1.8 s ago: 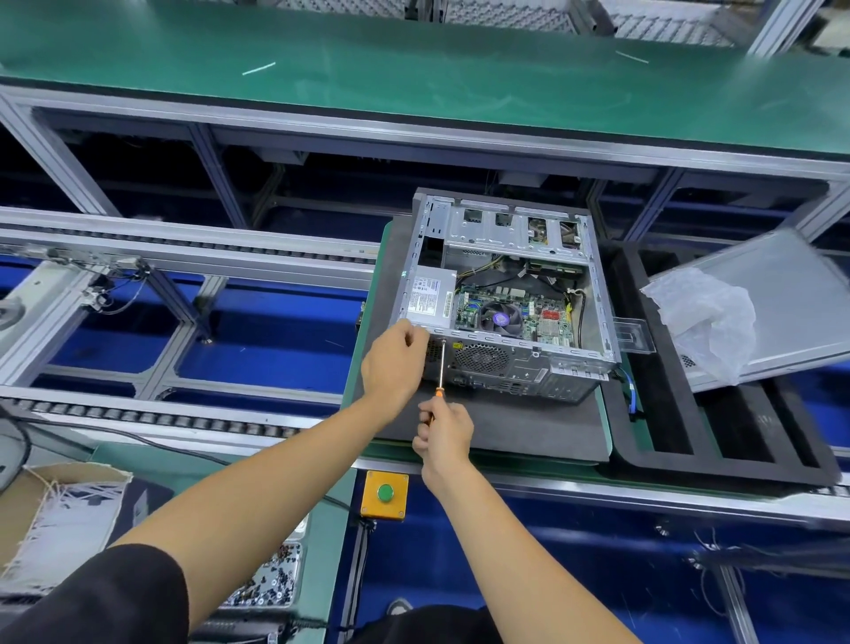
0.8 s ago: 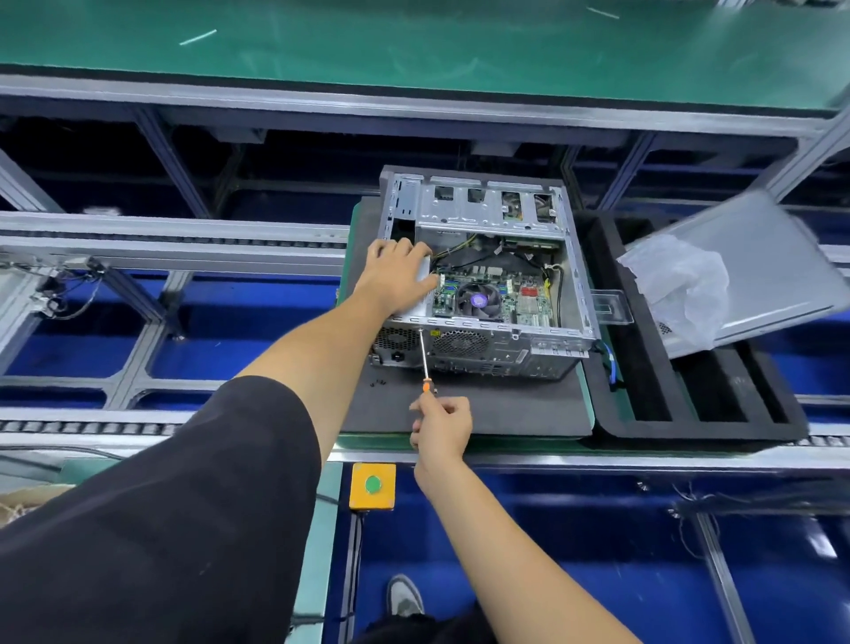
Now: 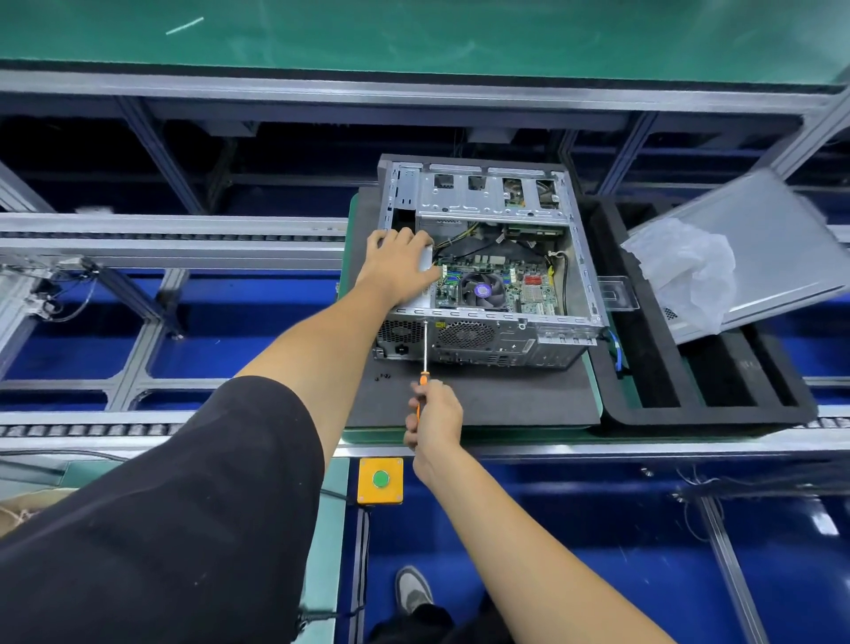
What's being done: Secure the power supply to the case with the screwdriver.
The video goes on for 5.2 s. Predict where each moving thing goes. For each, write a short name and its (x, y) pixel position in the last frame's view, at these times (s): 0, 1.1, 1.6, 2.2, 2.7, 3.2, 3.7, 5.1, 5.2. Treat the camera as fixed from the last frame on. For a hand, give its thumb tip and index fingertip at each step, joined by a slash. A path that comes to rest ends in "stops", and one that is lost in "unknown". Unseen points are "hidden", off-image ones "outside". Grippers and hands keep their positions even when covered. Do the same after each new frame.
left hand: (440, 266)/(427, 247) (443, 269)/(419, 244) (442, 267)/(419, 246) (442, 266)/(419, 247) (445, 260)/(423, 245) (439, 247)/(413, 252) (440, 250)/(415, 254) (402, 361)/(415, 387) (405, 361)/(415, 389)
right hand: (417, 397)/(410, 398) (407, 397)/(414, 398) (411, 391)/(407, 394) (412, 385)/(404, 394) (417, 390)/(427, 394) (416, 387)/(406, 390) (415, 390)/(421, 393) (444, 271)/(456, 258) (432, 247)/(442, 231)

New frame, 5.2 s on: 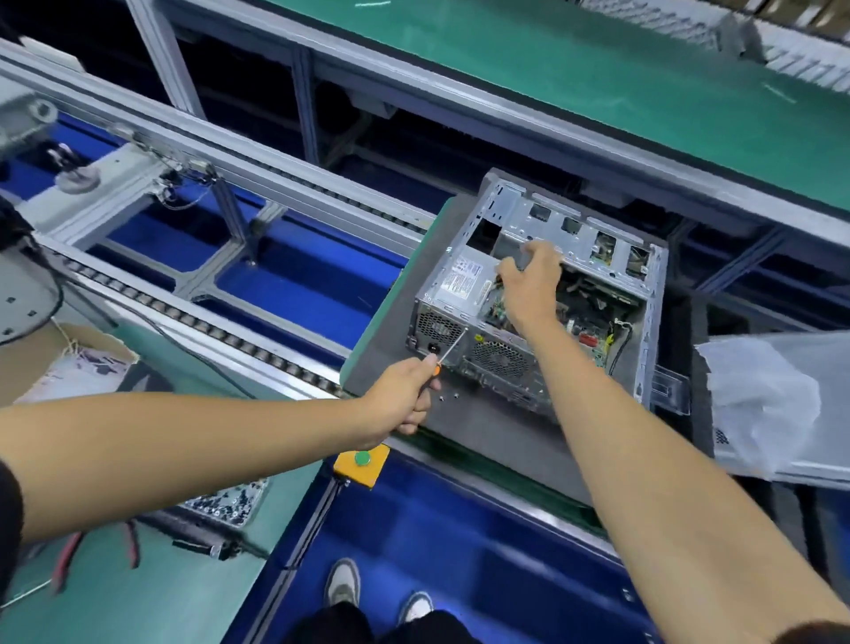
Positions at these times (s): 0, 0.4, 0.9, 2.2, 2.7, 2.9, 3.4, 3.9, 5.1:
grey metal power supply: (460, 283) (457, 295) (450, 298) (450, 301) (451, 306) (452, 303) stops
left hand: (432, 355)/(431, 385) (436, 360)/(433, 386) (435, 366)/(432, 388) (441, 373)/(436, 386) (444, 369)/(431, 370) (447, 365)/(439, 373) (446, 369)/(448, 371) (444, 365)/(454, 380) (446, 364)/(439, 369)
right hand: (503, 264)/(518, 253) (481, 263)/(476, 269) (475, 264)/(470, 279) (478, 258)/(475, 273) stops

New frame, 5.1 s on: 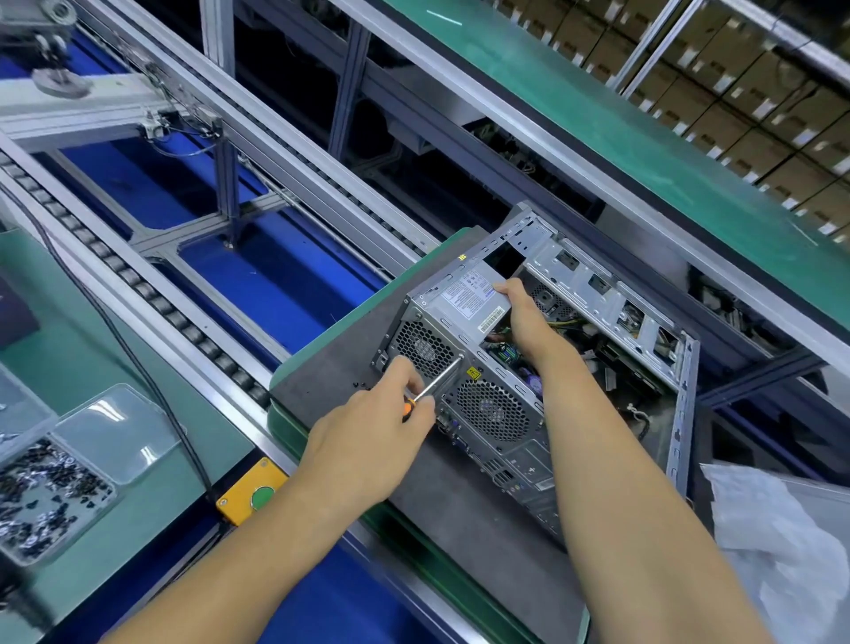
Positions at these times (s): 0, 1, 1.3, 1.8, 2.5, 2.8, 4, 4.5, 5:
orange and black screwdriver: (408, 408) (414, 401) (438, 381) (441, 376) (450, 366) (452, 362) hidden hidden (279, 476)
left hand: (425, 391)/(412, 396) (427, 396)/(421, 385) (433, 372)/(438, 392) (444, 375)/(439, 388) (453, 364)/(447, 381) (452, 365)/(454, 377) (459, 365)/(457, 352) (460, 353)/(455, 358) (421, 423)/(417, 424)

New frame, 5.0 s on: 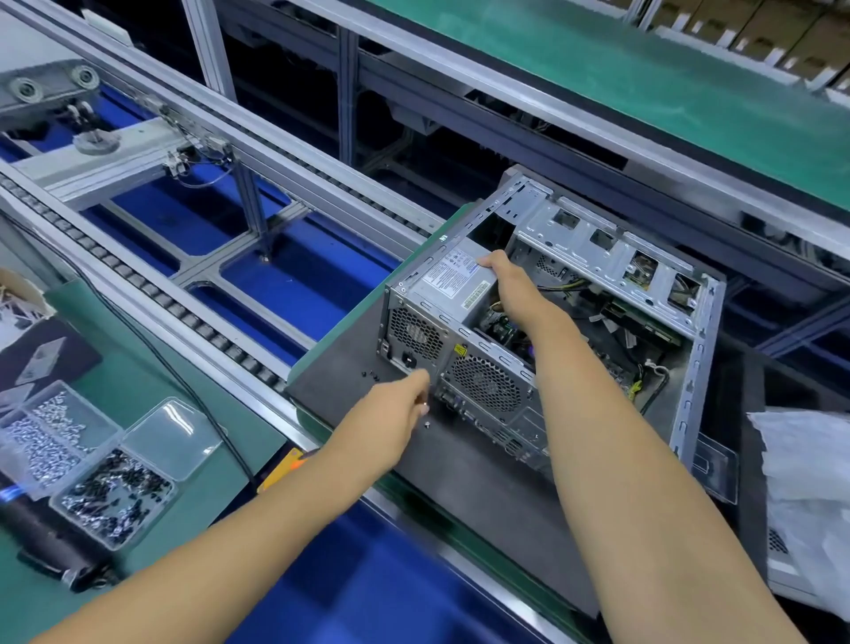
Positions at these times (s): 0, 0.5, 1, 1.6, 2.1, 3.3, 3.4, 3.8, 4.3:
orange and black screwdriver: (299, 463) (344, 415) (480, 453) (481, 442) (495, 453) stops
grey metal power supply: (452, 279) (451, 279) (452, 280) (452, 278) (457, 279) (468, 283) (469, 284) (470, 283) (466, 299)
left hand: (422, 403)/(416, 404) (419, 417)/(435, 407) (525, 500)/(543, 515) (524, 493)/(562, 499) (428, 373)/(400, 348) (363, 345)/(389, 322) (362, 344)/(392, 320) (384, 345)/(380, 295) (513, 277)/(479, 274)
right hand: (482, 257)/(467, 273) (481, 256)/(465, 277) (483, 256)/(466, 277) (484, 256)/(464, 276) (518, 268)/(499, 286) (493, 267)/(475, 287) (488, 267)/(473, 287) (509, 282)/(491, 297) (504, 300)/(490, 285)

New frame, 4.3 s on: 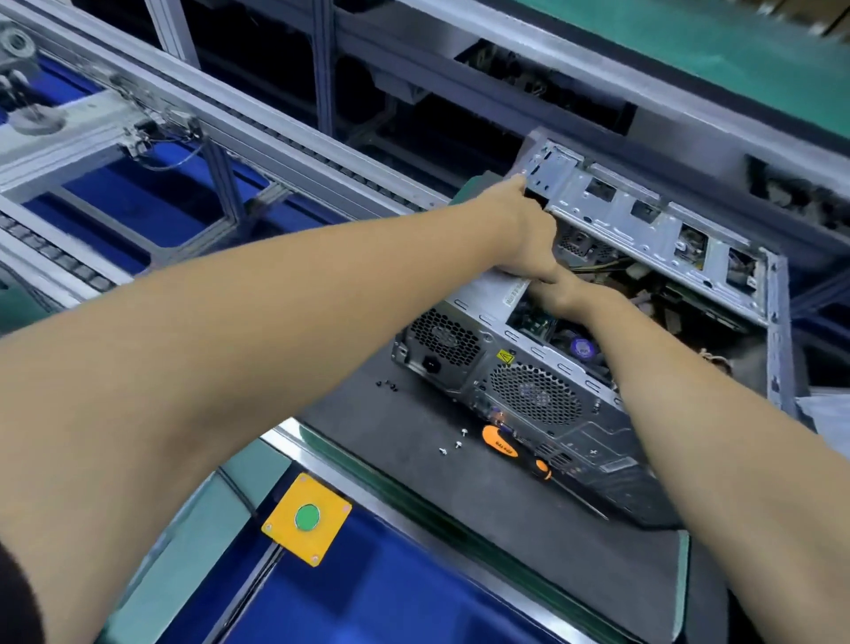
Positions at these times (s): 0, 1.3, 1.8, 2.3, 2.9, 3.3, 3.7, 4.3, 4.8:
grey metal power supply: (491, 288) (496, 293) (489, 295) (481, 296) (481, 289) (483, 297) (491, 269) (493, 267) (500, 263)
left hand: (553, 261)/(509, 259) (559, 278)/(544, 266) unknown

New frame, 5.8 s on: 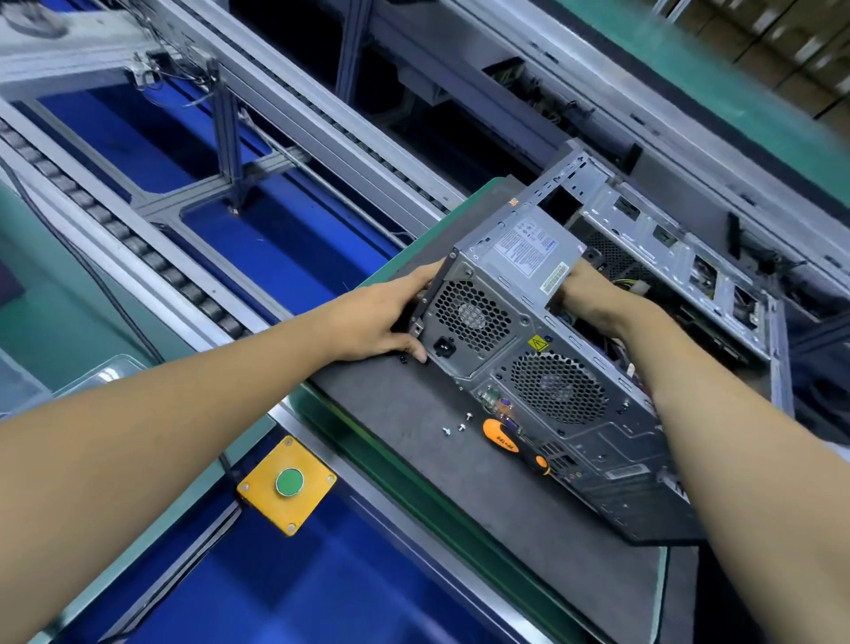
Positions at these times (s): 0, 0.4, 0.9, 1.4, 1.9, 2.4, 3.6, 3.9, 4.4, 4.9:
orange and black screwdriver: (541, 462) (541, 462) (541, 462) (541, 462) (541, 462) (541, 462) (541, 462) (541, 462) (541, 462) (514, 441)
left hand: (431, 357)/(451, 260) (434, 356)/(449, 266) (437, 353)/(448, 275) (443, 347)/(454, 276) (413, 342)/(397, 299) (400, 359)/(397, 350) (488, 411)/(474, 402) (471, 389)/(460, 387) (400, 352)/(400, 349) (398, 353)/(398, 350)
right hand: (552, 291)/(537, 280) (533, 305)/(520, 293) (550, 302)/(544, 309) (542, 294)/(519, 282) (537, 299)/(518, 275) (538, 297)/(520, 271) (549, 304)/(529, 299) (578, 290)/(556, 253) (651, 312)/(666, 268) (512, 455)/(511, 420)

